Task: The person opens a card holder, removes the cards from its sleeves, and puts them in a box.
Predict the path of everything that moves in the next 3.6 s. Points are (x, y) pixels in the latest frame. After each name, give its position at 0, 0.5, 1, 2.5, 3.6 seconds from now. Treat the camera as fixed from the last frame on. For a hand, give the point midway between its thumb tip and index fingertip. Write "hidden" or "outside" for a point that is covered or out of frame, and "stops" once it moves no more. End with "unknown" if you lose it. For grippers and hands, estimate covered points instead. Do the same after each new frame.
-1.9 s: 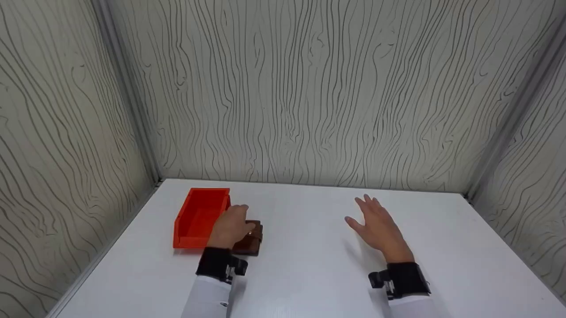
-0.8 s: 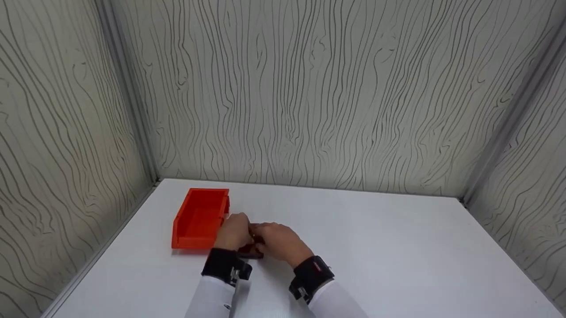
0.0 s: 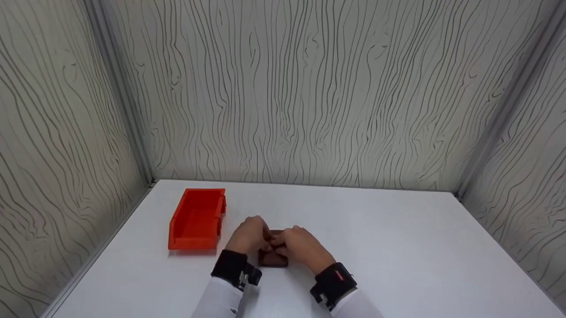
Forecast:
brown leather card holder: (273, 249) (294, 260) (303, 274) stops
left hand: (278, 252) (298, 263) (306, 273) (303, 276) (300, 278)
right hand: (280, 256) (300, 269) (312, 282) (319, 268) (317, 281)

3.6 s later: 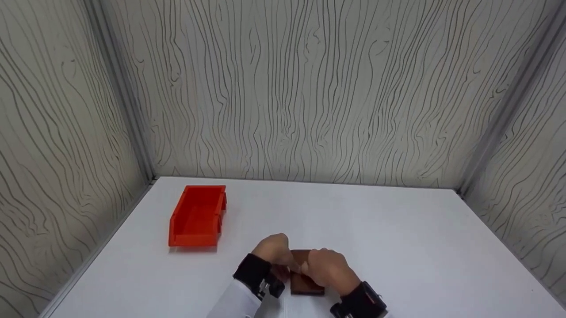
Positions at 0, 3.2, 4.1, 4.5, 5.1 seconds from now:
brown leather card holder: (306, 273) (306, 272) (313, 276) (312, 275) (291, 272)
left hand: (301, 275) (303, 273) (321, 271) (318, 272) (270, 269)
right hand: (317, 279) (341, 284) stops

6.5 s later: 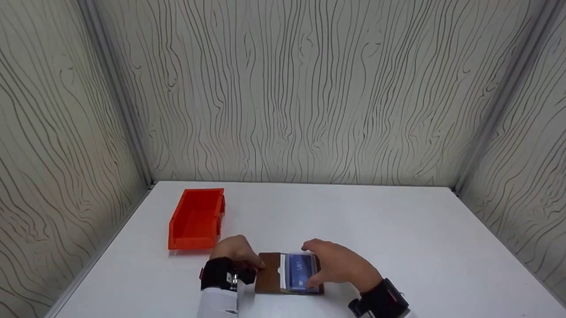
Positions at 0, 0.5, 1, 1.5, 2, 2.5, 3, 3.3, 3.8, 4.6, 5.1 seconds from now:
left hand: (266, 273) (266, 271) (283, 254) (292, 271) stops

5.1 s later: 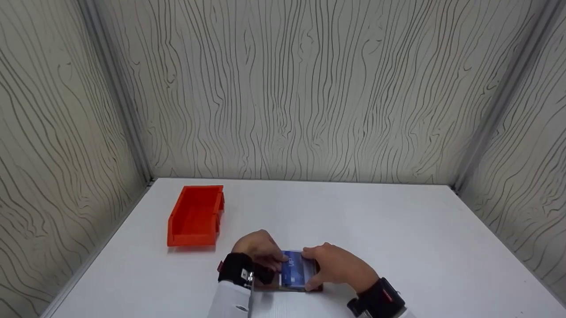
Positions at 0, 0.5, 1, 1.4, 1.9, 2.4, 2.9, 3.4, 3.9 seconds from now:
blue card: (293, 269) (292, 269) (291, 268) (289, 268) (289, 268) (285, 266) (279, 266) (272, 258) (263, 253)
left hand: (292, 268) (292, 268) (293, 269) (291, 268) (291, 268) (288, 268) (283, 266) (276, 255) (270, 249)

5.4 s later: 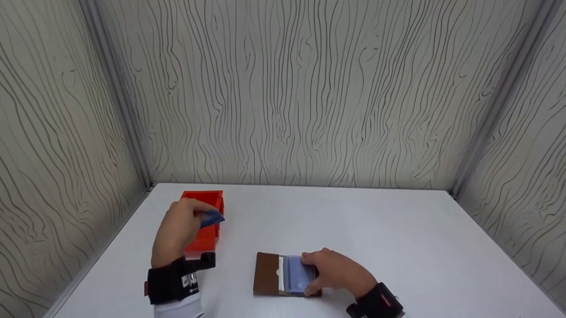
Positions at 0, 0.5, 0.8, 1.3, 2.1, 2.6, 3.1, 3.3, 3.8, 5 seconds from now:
blue card: (210, 219) (201, 205) (203, 206) (209, 212) hidden hidden hidden hidden (198, 224) (198, 224)
left hand: (217, 224) (206, 208) (208, 209) (212, 217) (216, 222) (213, 218) (222, 214) (227, 216) (240, 216) (276, 274)

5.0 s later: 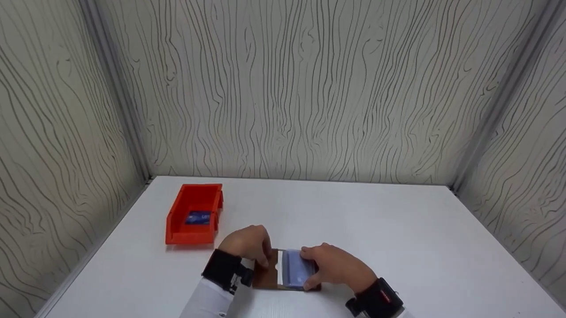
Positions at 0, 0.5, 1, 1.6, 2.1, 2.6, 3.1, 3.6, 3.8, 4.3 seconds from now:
left hand: (276, 268) (274, 272) (275, 270) (274, 273) (274, 257) (273, 243) (273, 244) stops
right hand: (309, 279) (309, 281) (310, 285) (315, 260) (310, 260) (296, 258) (280, 274) stops

